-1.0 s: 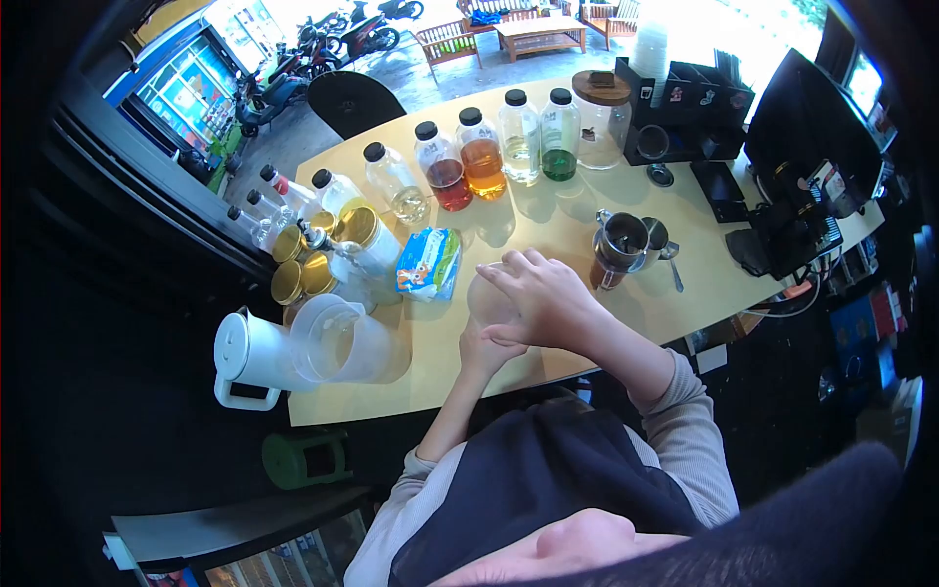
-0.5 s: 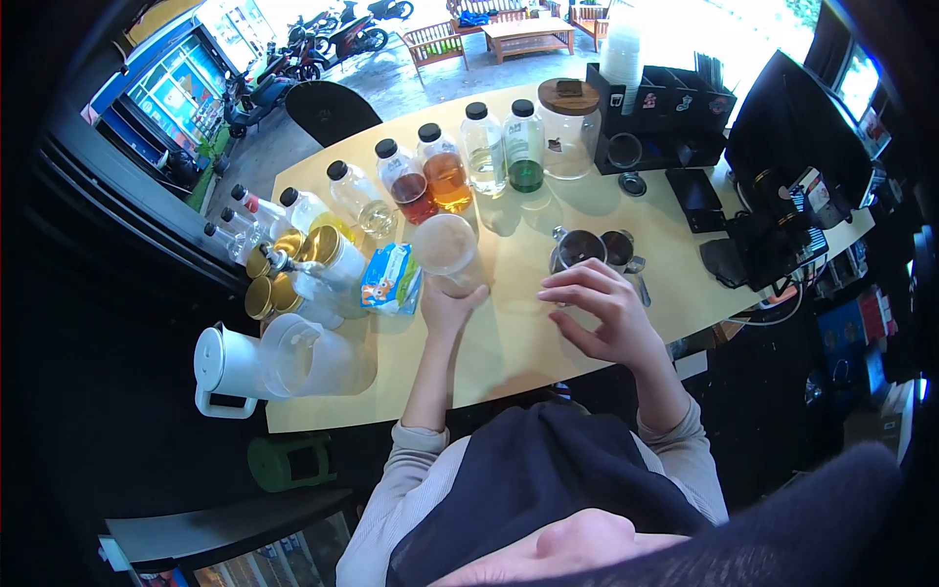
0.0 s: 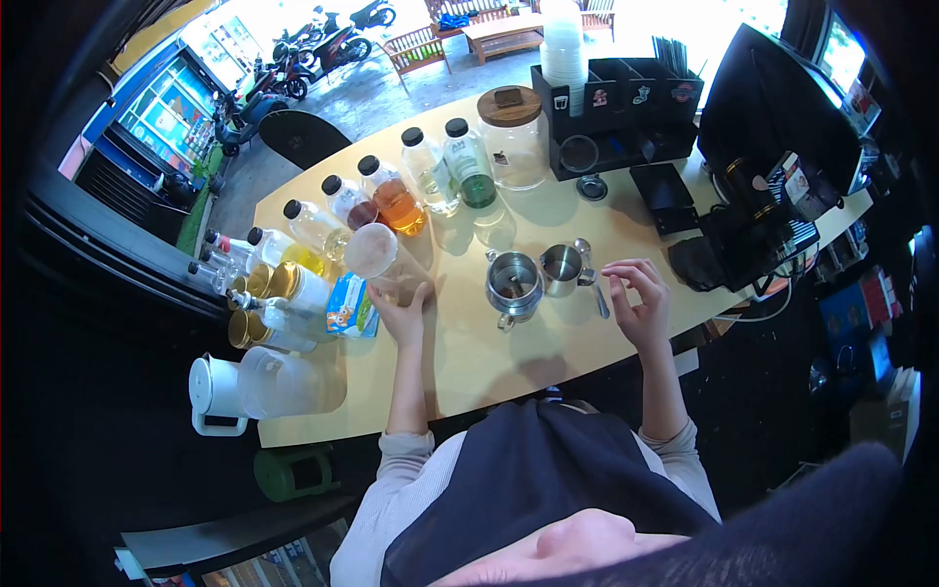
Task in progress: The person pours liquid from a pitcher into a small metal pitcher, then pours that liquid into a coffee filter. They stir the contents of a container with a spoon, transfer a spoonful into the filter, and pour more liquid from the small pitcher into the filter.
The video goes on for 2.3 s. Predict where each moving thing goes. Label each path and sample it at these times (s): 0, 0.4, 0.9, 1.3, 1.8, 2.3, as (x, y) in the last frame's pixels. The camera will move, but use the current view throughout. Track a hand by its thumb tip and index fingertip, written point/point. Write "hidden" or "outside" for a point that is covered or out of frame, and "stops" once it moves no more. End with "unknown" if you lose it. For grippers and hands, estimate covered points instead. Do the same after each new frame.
small metal pitcher: (560, 269) (562, 268) (577, 254) (562, 231) (538, 230) (524, 227)
left hand: (417, 282)/(376, 277) (431, 308)/(448, 297) (461, 253)/(484, 246) (475, 242)/(501, 250) stops
right hand: (616, 275)/(608, 272) (583, 283)/(586, 272) (599, 245)/(604, 268) (584, 212)/(597, 232) (553, 221)/(581, 227) (538, 226)/(567, 226)

